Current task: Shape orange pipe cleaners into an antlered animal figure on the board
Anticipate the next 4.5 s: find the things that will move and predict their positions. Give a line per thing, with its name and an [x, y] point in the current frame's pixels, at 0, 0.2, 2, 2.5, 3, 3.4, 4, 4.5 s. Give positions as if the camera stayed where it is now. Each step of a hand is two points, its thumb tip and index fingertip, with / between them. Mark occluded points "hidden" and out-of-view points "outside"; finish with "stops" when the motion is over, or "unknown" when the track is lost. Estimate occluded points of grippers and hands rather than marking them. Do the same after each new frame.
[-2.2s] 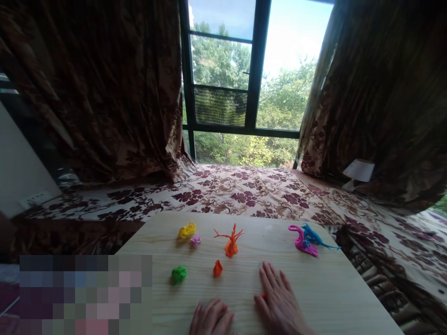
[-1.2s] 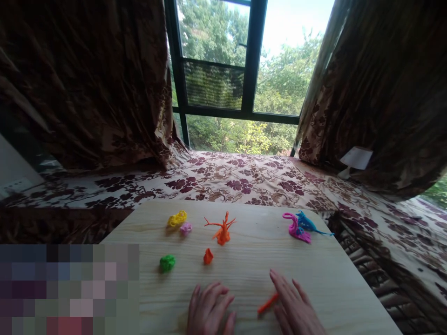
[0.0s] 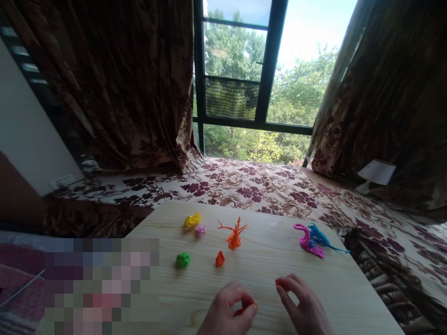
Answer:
thick orange clay strip: [255, 305] [217, 281] hidden hidden [213, 280] stops
thin orange clay strip: [277, 282] [281, 285] hidden hidden [282, 276] [287, 272] [276, 278] [274, 279]
left hand: [250, 304]/[251, 310] [218, 283]/[220, 285] unknown
right hand: [281, 289]/[277, 287] [285, 291]/[280, 288] [247, 254]/[244, 241] unknown

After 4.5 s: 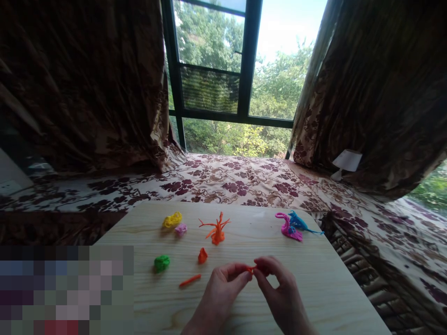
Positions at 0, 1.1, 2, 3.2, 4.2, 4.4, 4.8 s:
thin orange clay strip: [252, 270] [262, 270] [264, 277] [243, 260] [222, 227] stops
small orange clay piece: hidden [240, 280] hidden hidden [227, 267] stops
left hand: [252, 271]/[257, 269] [238, 269]/[240, 281] [244, 277]/[248, 272] [238, 268]/[243, 269] [214, 235]/[216, 230] stops
right hand: [258, 272]/[254, 265] [270, 273]/[264, 271] [270, 275]/[267, 278] [246, 266]/[242, 260] [223, 227]/[219, 227] stops

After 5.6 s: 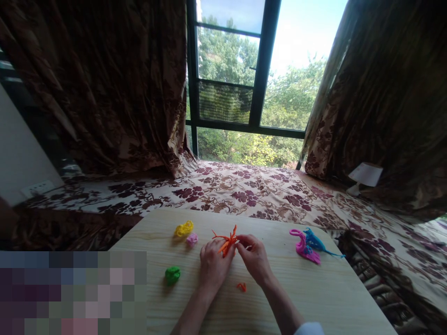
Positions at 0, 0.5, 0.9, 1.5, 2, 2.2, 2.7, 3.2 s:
small orange clay piece: [241, 287] [241, 287] [241, 287] [241, 287] [242, 288] [244, 292] [257, 304] [260, 298]
left hand: [232, 245]/[232, 244] [232, 245]/[232, 245] [231, 244]/[231, 245] [230, 245]/[231, 245] [219, 283]/[221, 272] [234, 301]/[237, 286] [257, 312]/[257, 300] [254, 299]/[257, 310]
right hand: [241, 244]/[236, 240] [239, 236]/[234, 236] [244, 232]/[237, 231] [243, 230]/[240, 224] [247, 292]/[245, 293] [250, 293]/[245, 296] [263, 307]/[255, 299] [267, 300]/[261, 298]

